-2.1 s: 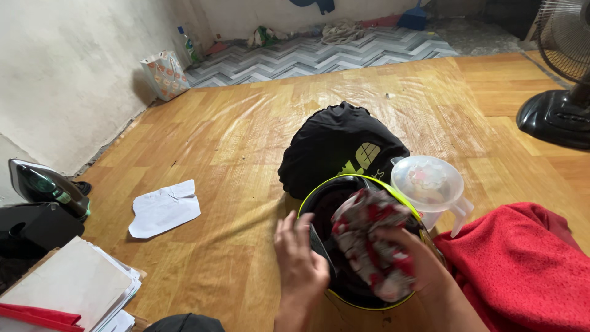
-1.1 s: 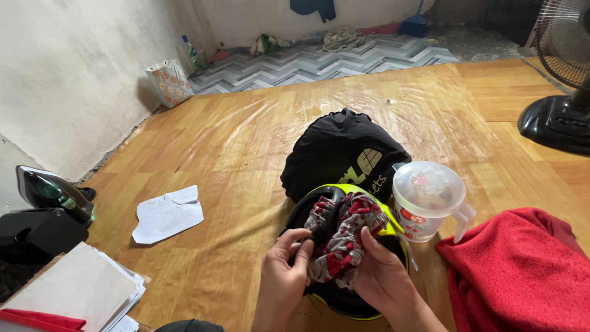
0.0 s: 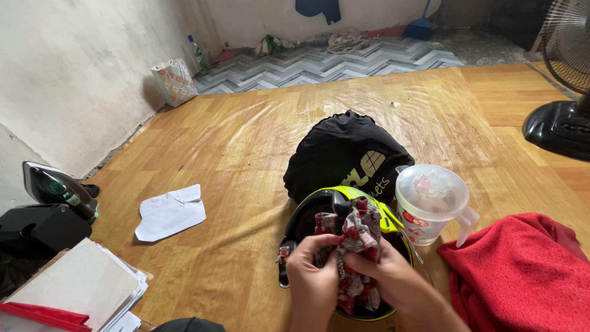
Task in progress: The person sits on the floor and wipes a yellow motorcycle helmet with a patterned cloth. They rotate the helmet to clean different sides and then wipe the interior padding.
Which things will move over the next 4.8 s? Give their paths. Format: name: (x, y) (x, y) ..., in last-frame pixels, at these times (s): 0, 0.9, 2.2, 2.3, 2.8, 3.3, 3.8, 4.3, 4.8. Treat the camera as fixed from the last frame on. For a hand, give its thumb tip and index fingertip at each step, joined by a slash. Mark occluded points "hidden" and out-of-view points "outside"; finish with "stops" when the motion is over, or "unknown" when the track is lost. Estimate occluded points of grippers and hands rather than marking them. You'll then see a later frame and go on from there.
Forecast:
yellow motorcycle helmet: (346, 251) (332, 255) (338, 253) (336, 252) (342, 257) (335, 255) (334, 261) stops
red and grey patterned cloth: (355, 251) (394, 237) (386, 228) (380, 229) (473, 202) (328, 220) (325, 189) (322, 240) (302, 254)
left hand: (338, 245)/(338, 237) (357, 261)/(354, 269) (351, 240)/(361, 250) (354, 248)/(363, 247) (288, 234)/(304, 244) (317, 239)/(311, 233) (327, 248)/(315, 238) (302, 247)/(295, 241) (290, 246)/(291, 239)
right hand: (357, 247)/(348, 235) (394, 217)/(391, 205) (398, 213)/(381, 210) (373, 225)/(368, 212) (449, 193)/(445, 195) (336, 243)/(327, 212) (328, 201)/(330, 175) (330, 259)/(324, 236) (312, 273)/(309, 250)

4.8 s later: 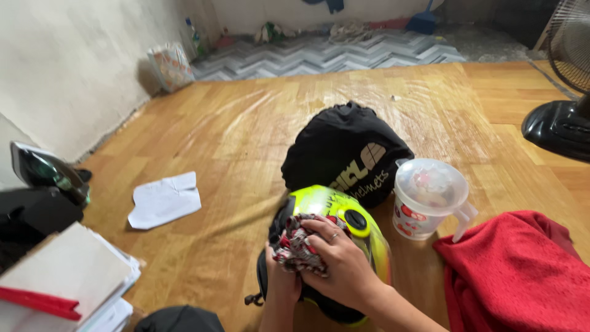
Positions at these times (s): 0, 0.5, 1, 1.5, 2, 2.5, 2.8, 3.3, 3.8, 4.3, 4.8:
yellow motorcycle helmet: (327, 254) (322, 255) (341, 252) (337, 255) (340, 254) (341, 259) (335, 257) (339, 263) (357, 262) (335, 270) (323, 273)
red and grey patterned cloth: (301, 243) (353, 216) (339, 174) (380, 203) (326, 181) (337, 196) (338, 196) (375, 198) (368, 189) (295, 251) (296, 255)
left hand: (287, 235)/(288, 229) (287, 228)/(289, 224) (327, 235)/(314, 231) (314, 234)/(312, 235) (324, 234)/(309, 229) (278, 264)/(282, 264) (281, 269)/(279, 267) (307, 265)/(288, 216) (344, 259)/(292, 219) (261, 233)/(268, 229) (266, 214)/(272, 213)
right hand: (310, 263)/(309, 239) (345, 228)/(349, 209) (342, 184)/(343, 172) (373, 211)/(369, 203) (322, 201)/(334, 178) (328, 223)/(343, 183) (335, 215)/(340, 185) (365, 198)/(365, 189) (356, 200)/(360, 196) (298, 272)/(305, 246) (305, 286)/(307, 264)

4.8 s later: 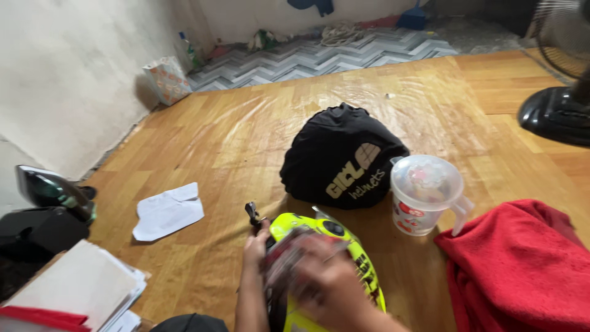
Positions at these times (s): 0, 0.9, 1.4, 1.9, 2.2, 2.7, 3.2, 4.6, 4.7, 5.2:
yellow motorcycle helmet: (325, 274) (313, 263) (304, 258) (304, 259) (325, 259) (325, 255) (327, 255) (298, 255) (299, 254) (293, 256)
red and grey patterned cloth: (295, 258) (341, 222) (304, 249) (353, 241) (310, 221) (314, 232) (372, 208) (315, 203) (326, 189) (291, 235)
left hand: (266, 220)/(272, 218) (248, 207)/(256, 210) (286, 239)/(273, 243) (268, 248)/(273, 250) (291, 238)/(294, 238) (288, 238)/(289, 236) (293, 233)/(296, 235) (247, 246)/(260, 242) (250, 246)/(263, 242) (243, 255)/(260, 248)
right hand: (305, 288)/(306, 266) (337, 233)/(343, 216) (299, 269)/(311, 238) (345, 250)/(357, 228) (306, 239)/(309, 212) (312, 256)/(318, 230) (372, 214)/(367, 207) (316, 217)/(323, 204) (321, 198)/(327, 192) (295, 257)/(304, 227)

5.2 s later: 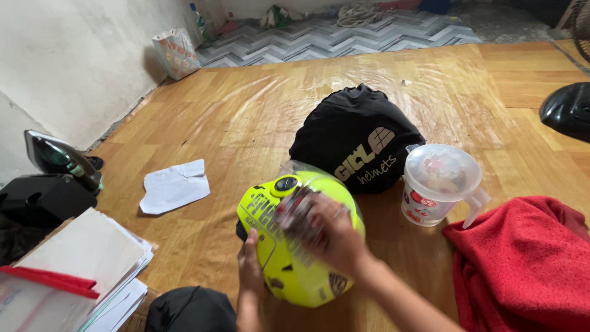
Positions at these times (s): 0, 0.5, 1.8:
yellow motorcycle helmet: (301, 238) (315, 233) (329, 227)
red and grey patterned cloth: (302, 217) (387, 237) (350, 185)
left hand: (252, 233)/(268, 228) (270, 223)/(279, 219) (321, 216)/(329, 224)
right hand: (305, 238)/(316, 209) (380, 234)/(374, 230) (344, 195)/(354, 178)

